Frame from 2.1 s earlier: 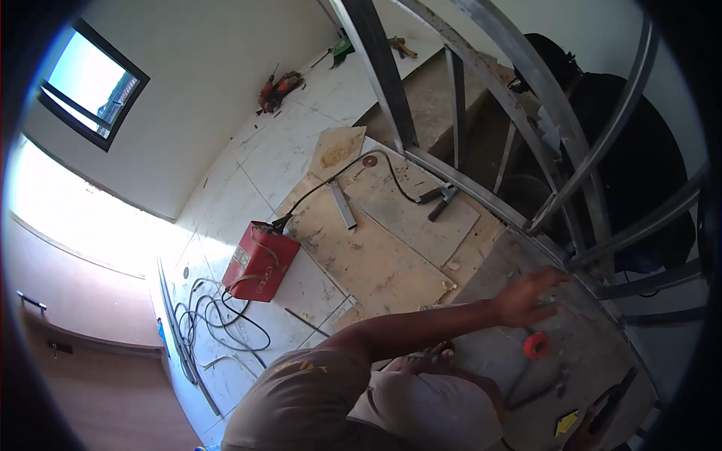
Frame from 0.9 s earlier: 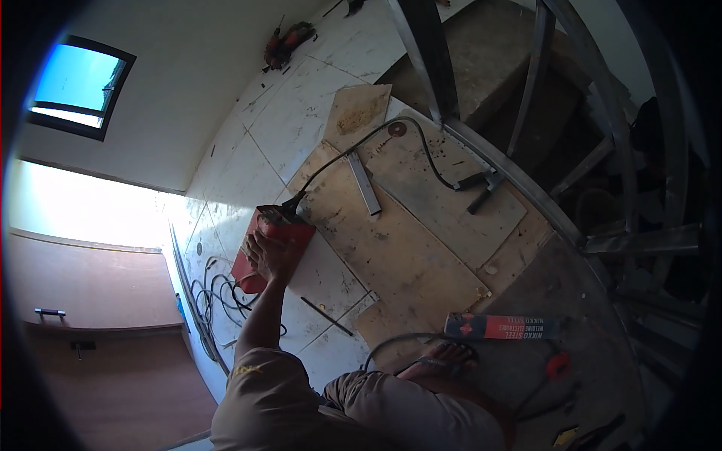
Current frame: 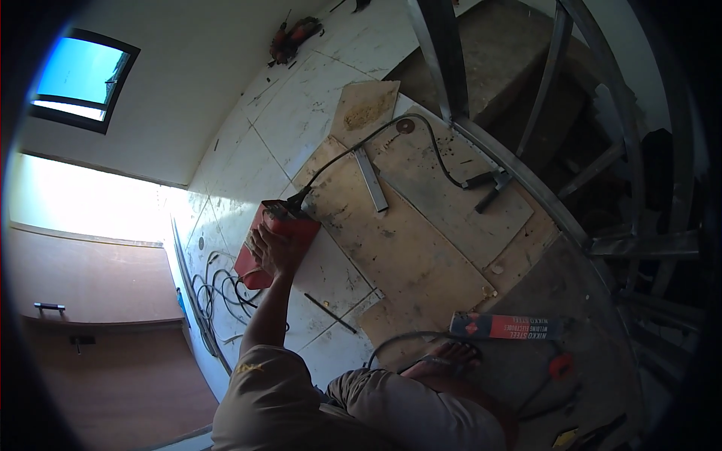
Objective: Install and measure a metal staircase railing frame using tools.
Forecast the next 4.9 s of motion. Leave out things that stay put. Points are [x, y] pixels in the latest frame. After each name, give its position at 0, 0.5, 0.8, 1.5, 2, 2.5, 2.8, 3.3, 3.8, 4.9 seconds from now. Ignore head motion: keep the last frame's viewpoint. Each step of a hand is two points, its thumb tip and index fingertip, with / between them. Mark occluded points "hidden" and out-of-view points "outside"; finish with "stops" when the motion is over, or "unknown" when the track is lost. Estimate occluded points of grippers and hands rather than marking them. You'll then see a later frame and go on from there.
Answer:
black welding electrode holder: [600, 434] [598, 427] [593, 438] outside stops
left hand: [292, 236]/[259, 224] [546, 283]/[556, 251] [547, 317]/[569, 293] [528, 305]/[550, 293] [540, 288]/[559, 276] [536, 296]/[551, 285] [527, 302]/[541, 286] [598, 434]/[594, 416] unknown
right hand: [581, 441]/[600, 445] [574, 428]/[598, 436] [576, 432]/[593, 439] outside outside outside outside unknown

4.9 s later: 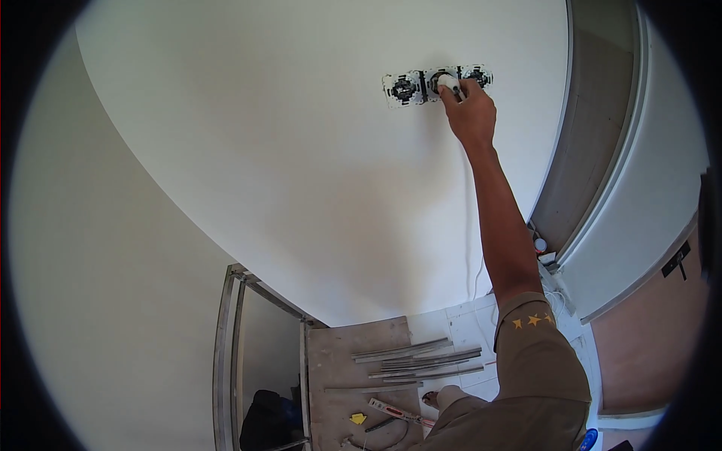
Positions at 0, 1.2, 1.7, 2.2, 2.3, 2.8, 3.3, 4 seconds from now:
white power cord with plug: [451, 87] [446, 87] [442, 82] [504, 189] stops
left hand: outside outside [373, 450]/[374, 449] outside outside outside outside outside
right hand: [440, 89]/[456, 91] [442, 92]/[458, 95] [436, 86]/[455, 87] [385, 368]/[379, 356] [399, 411]/[393, 403] [398, 427]/[402, 421] [394, 450]/[397, 445] [378, 450]/[377, 442]

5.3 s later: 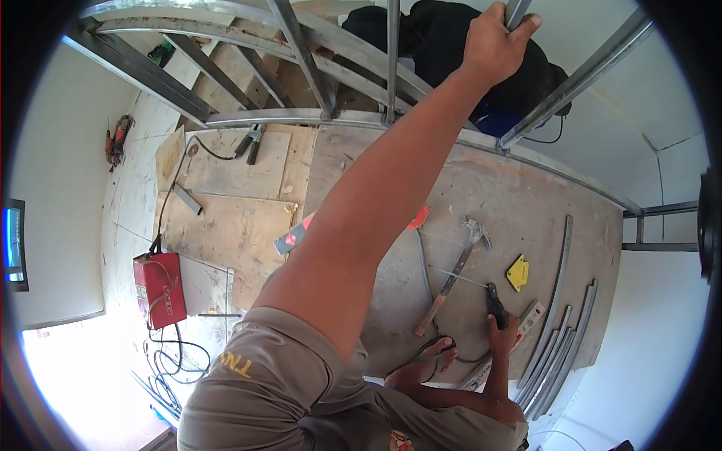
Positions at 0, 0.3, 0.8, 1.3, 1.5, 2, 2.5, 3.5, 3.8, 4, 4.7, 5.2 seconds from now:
black welding electrode holder: [496, 308] [497, 308] [505, 311] [505, 314] [504, 311] [508, 314] [513, 318] [492, 309] stops
red tape measure: [420, 216] [420, 216] [420, 216] [420, 216] [420, 216] [394, 248] [343, 265] [242, 219] [189, 207] [171, 187] [175, 141] [187, 144]
left hand: [538, 23]/[509, 32] [537, 21]/[507, 32] [536, 21]/[508, 34] [489, 154]/[482, 106] [426, 221]/[433, 181] [388, 266]/[387, 230] [331, 286]/[357, 262] [253, 231]/[247, 208] [200, 206]/[190, 205] [183, 177]/[172, 182] [184, 136]/[177, 137] [195, 133]/[191, 130]
right hand: [491, 319]/[505, 314] [487, 319]/[497, 319] [492, 317]/[500, 325] [495, 321]/[504, 327] [496, 318]/[506, 324] [496, 329]/[511, 325] [499, 343]/[518, 339] [262, 230]/[268, 221] [260, 207]/[266, 203] [304, 152]/[307, 155] [358, 133]/[361, 132] [348, 136]/[353, 134]

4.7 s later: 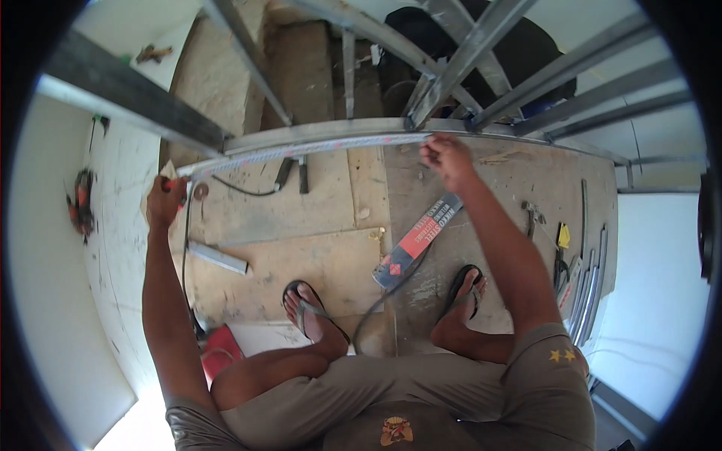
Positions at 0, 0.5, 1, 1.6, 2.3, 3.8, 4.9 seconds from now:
red tape measure: [173, 189] [192, 190] [201, 186] [197, 186] [202, 188] stops
left hand: [184, 180]/[170, 183] [197, 171]/[189, 169] [205, 168]/[206, 166] [208, 163]/[210, 164] [214, 165]/[214, 164] stops

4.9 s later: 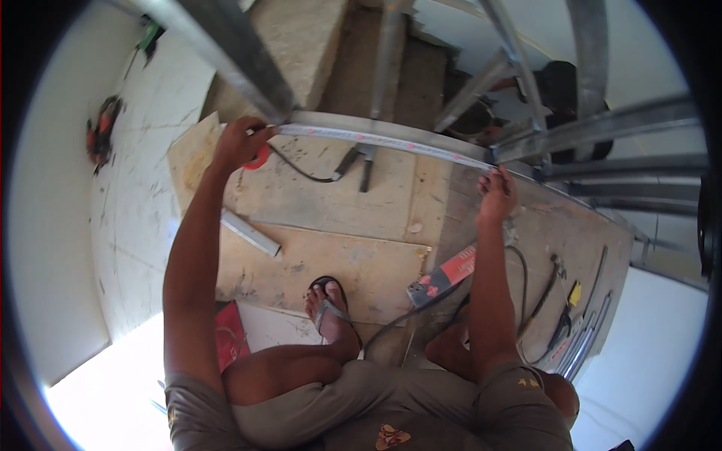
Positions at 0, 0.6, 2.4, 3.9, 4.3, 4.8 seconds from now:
left hand: [275, 131]/[266, 130] [265, 127]/[258, 130] [260, 131]/[253, 133] [279, 131]/[263, 132] [277, 132]/[262, 133] [270, 130]/[257, 137]

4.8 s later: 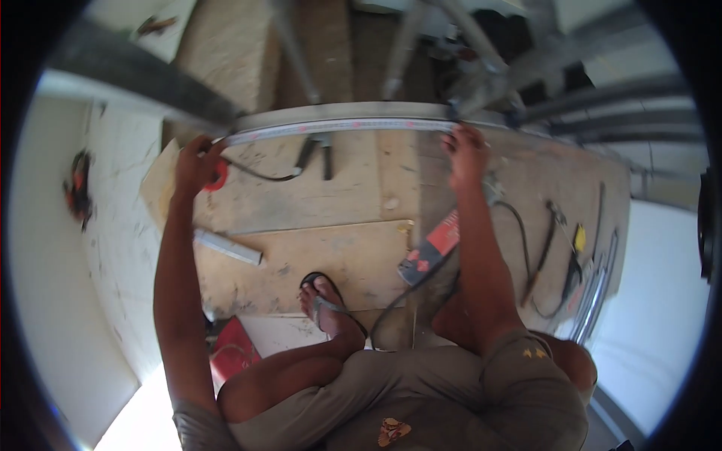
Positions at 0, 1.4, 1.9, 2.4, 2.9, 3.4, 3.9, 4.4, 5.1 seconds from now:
red tape measure: [214, 174] [413, 173] [419, 158] stops
left hand: [224, 142]/[215, 152] [434, 152]/[421, 150] [438, 129]/[421, 129] [437, 130]/[418, 132] [439, 128]/[420, 131] [440, 124]/[418, 132] [438, 124]/[416, 131] [437, 125]/[412, 130] [442, 130]/[419, 132]
right hand: [458, 128]/[461, 126] [574, 159]/[573, 155] [578, 148]/[577, 147] [578, 150]/[578, 150] [580, 148]/[580, 149] [579, 148]/[578, 150] [578, 147]/[577, 150] [575, 146]/[573, 147] [575, 152]/[573, 151]

